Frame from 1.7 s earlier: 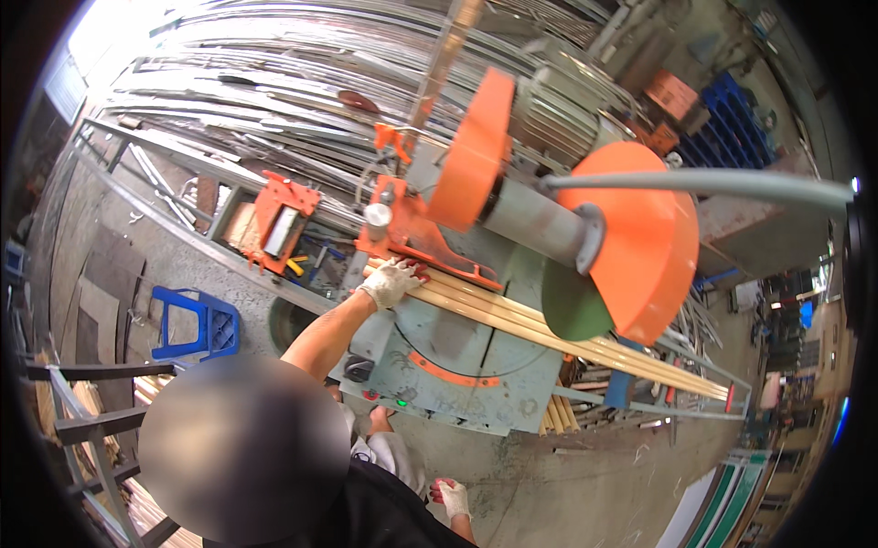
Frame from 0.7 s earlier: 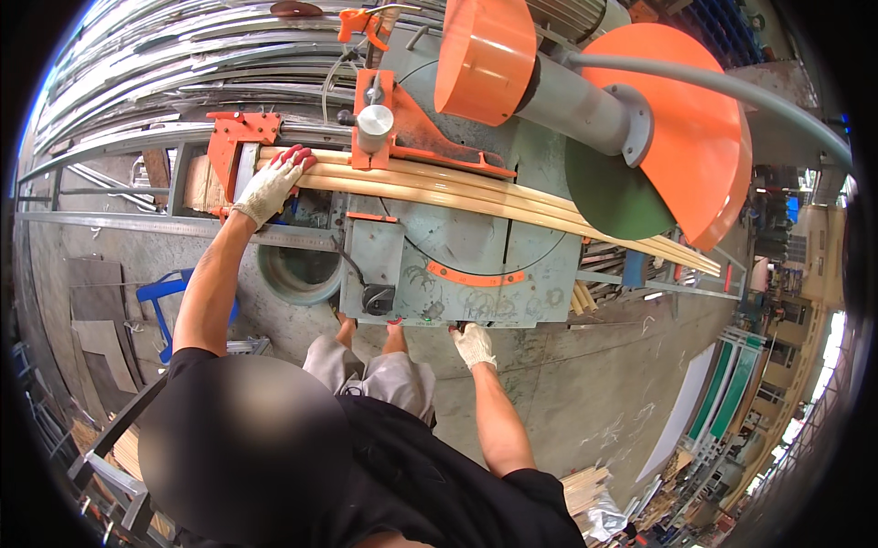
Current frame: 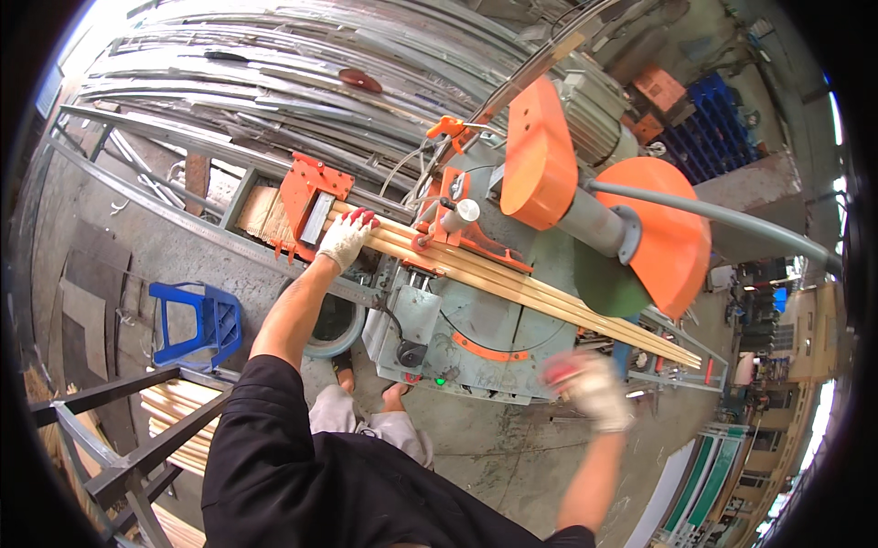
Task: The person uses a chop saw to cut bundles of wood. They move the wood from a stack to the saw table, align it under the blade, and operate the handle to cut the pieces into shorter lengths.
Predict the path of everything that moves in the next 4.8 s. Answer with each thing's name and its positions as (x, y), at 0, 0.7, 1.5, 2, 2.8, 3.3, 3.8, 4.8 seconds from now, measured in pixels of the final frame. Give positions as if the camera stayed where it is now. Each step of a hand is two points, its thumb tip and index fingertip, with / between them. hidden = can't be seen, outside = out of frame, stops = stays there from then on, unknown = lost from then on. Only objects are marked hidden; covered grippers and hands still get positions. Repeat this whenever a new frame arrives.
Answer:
orange chop saw head with grey handle: (604, 219) (614, 248) (613, 334) (622, 338) (611, 335) (607, 335) (609, 334) (612, 250)
bundle of long wood-coloured poles: (514, 285) (548, 274) stops
left hand: (366, 236)/(377, 220) (291, 410)/(292, 403) outside/(595, 527) outside/(590, 524) (562, 542)/(582, 521) (551, 539)/(570, 521) (535, 537)/(561, 521) (388, 340)/(397, 312)

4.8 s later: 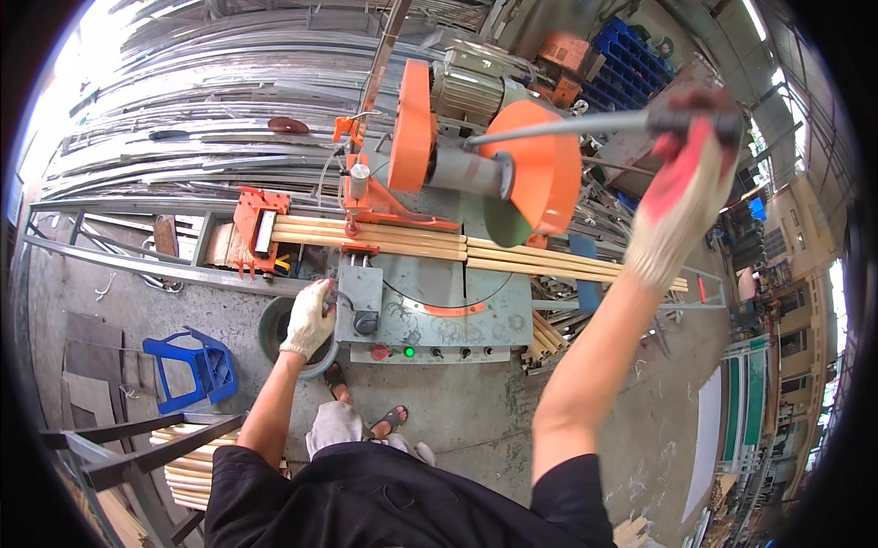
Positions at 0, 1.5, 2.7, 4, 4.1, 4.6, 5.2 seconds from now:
orange chop saw head with grey handle: (483, 164) (487, 147) stops
bundle of long wood-coloured poles: (576, 267) (575, 263) (539, 272) (544, 275) (544, 275) (563, 254) (571, 246)
bundle of short wood-coloured poles: (370, 237) (376, 245) (287, 400) (222, 447) (219, 429) hidden hidden
left hand: (331, 310)/(329, 281) (306, 249)/(315, 229) (299, 428)/(291, 426) (254, 437)/(241, 451) (264, 435)/(255, 445) (473, 337)/(473, 314) (486, 276)/(487, 255)
right hand: (707, 123)/(708, 99) (498, 300)/(505, 283) (483, 292)/(484, 272) (496, 356)/(502, 349) (503, 347)/(509, 337) (499, 299)/(506, 282) (509, 321)/(516, 304)

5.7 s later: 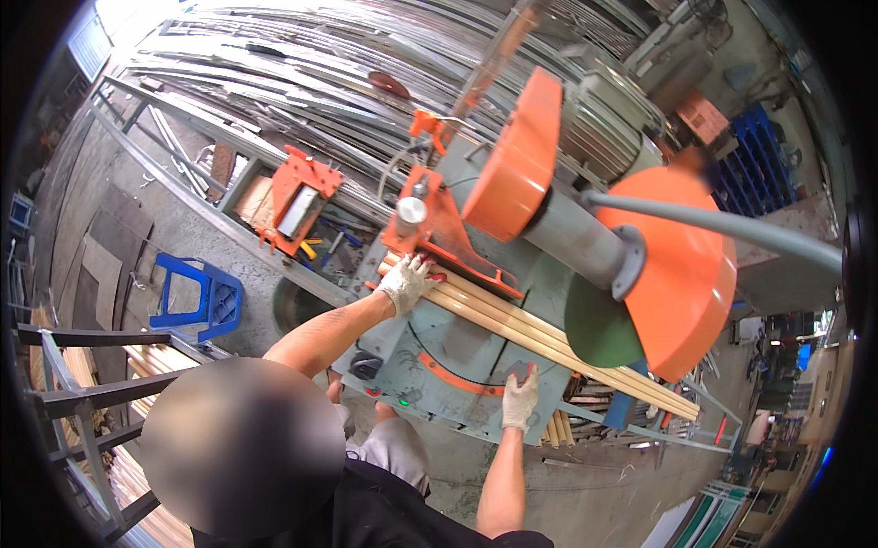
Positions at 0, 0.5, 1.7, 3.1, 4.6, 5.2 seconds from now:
orange chop saw head with grey handle: (601, 240) (601, 240) (601, 240) (601, 240) (633, 275) (605, 393)
bundle of long wood-coloured poles: (528, 330) (474, 300) (450, 286) (466, 298) (523, 300) (523, 300)
left hand: (422, 295)/(443, 276) (347, 242)/(365, 228) (357, 239)/(371, 217) (370, 229)/(371, 221) (266, 308)/(269, 291) outside
right hand: (512, 378)/(534, 365) (467, 327)/(494, 308) (408, 429)/(426, 413) (428, 427)/(430, 433) unknown

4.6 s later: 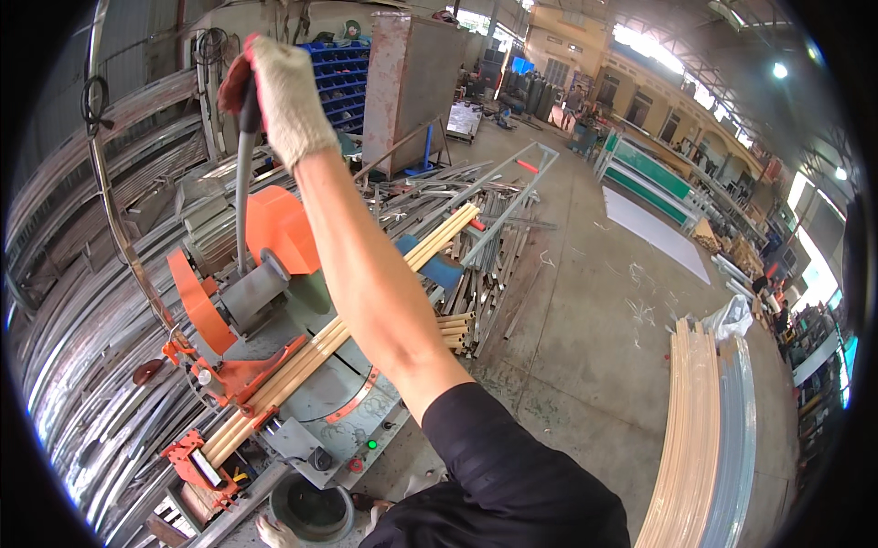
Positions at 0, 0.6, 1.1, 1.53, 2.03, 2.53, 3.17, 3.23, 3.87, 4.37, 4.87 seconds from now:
orange chop saw head with grey handle: (252, 274) (310, 302) (300, 342) (297, 342) (298, 343) (295, 338) (302, 344) (304, 344) (291, 344) (242, 352) (244, 328)
bundle of short wood-coloured poles: hidden hidden hidden hidden hidden hidden hidden hidden hidden (254, 417) (275, 404)
left hand: (275, 518)/(264, 511) (386, 424)/(359, 393) (498, 403)/(490, 388) (501, 407)/(496, 401) (501, 410)/(497, 403) (501, 414)/(498, 407) (499, 426)/(498, 417) (499, 427)/(499, 417) (498, 439)/(496, 426) (288, 458)/(272, 446) (243, 445)/(227, 420)
right hand: (262, 38)/(238, 80) (430, 383)/(418, 370) (456, 405)/(436, 381) (468, 398)/(448, 377) (473, 397)/(451, 378) (477, 379)/(451, 377) (470, 410)/(448, 404) (470, 413)/(448, 407) (470, 441)/(452, 433) (416, 298)/(383, 295) unknown

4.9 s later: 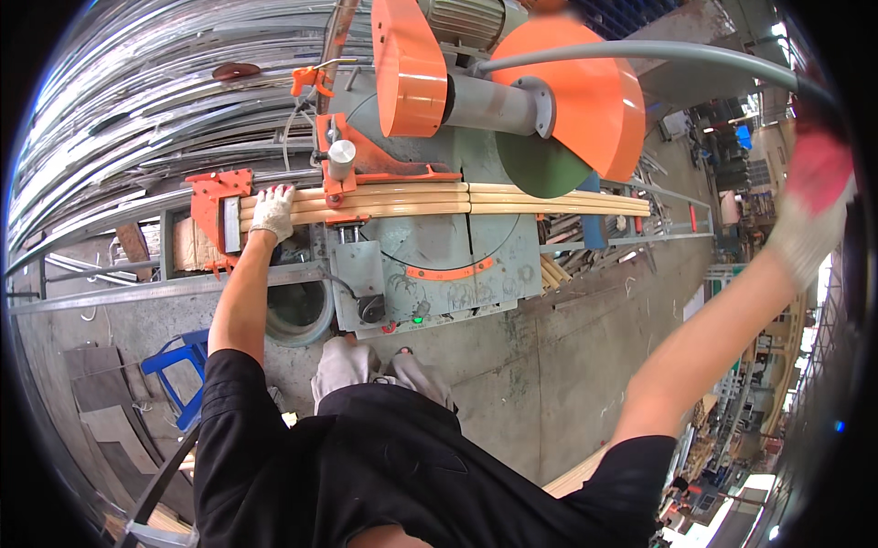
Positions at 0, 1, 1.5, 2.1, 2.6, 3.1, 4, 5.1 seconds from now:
orange chop saw head with grey handle: (514, 160) (500, 98) stops
bundle of long wood-coloured poles: (562, 201) (562, 201) (562, 201) (562, 201) (562, 201) (562, 201) (563, 199) (476, 205)
bundle of short wood-coloured poles: (357, 204) (351, 208) (293, 403) (308, 434) (310, 515) (253, 438) hidden hidden
left hand: (284, 219)/(288, 182) (285, 224)/(289, 204) (284, 485)/(265, 475) (333, 452)/(319, 455) (368, 511)/(364, 514) (285, 444)/(282, 453) (390, 414)/(373, 409) (344, 374)/(324, 361)

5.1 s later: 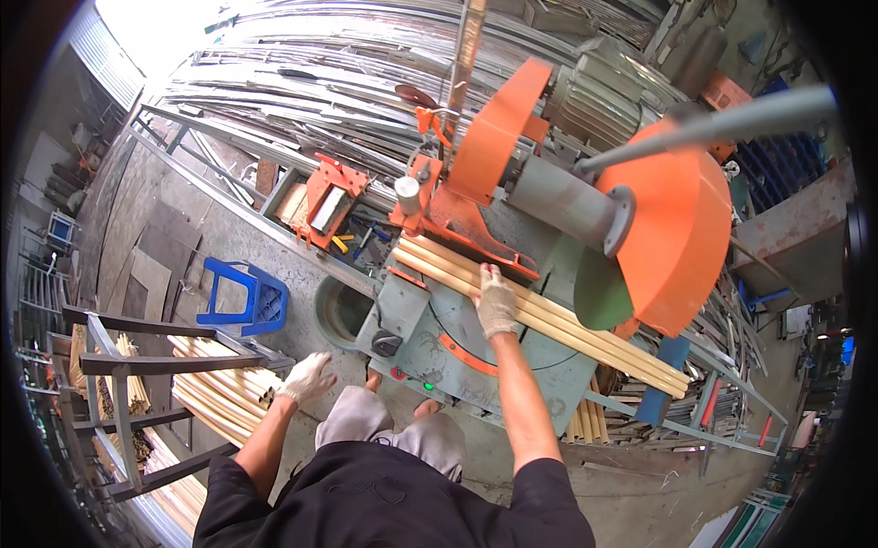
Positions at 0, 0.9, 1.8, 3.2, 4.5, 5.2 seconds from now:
orange chop saw head with grey handle: (583, 199) (583, 199) (583, 199) (583, 199) (530, 377) (516, 374)
bundle of long wood-coloured poles: (542, 315) (415, 243) (448, 216) (471, 250) (446, 459) (446, 459)
left hand: (335, 377)/(329, 357) (393, 244)/(404, 225) (383, 245)/(399, 217) (382, 247)/(394, 217) (310, 424)/(301, 400) (346, 507)/(346, 501)
right hand: (480, 301)/(494, 268) (447, 284)/(463, 262) (449, 416)/(451, 425) (585, 427)/(597, 420) outside outside

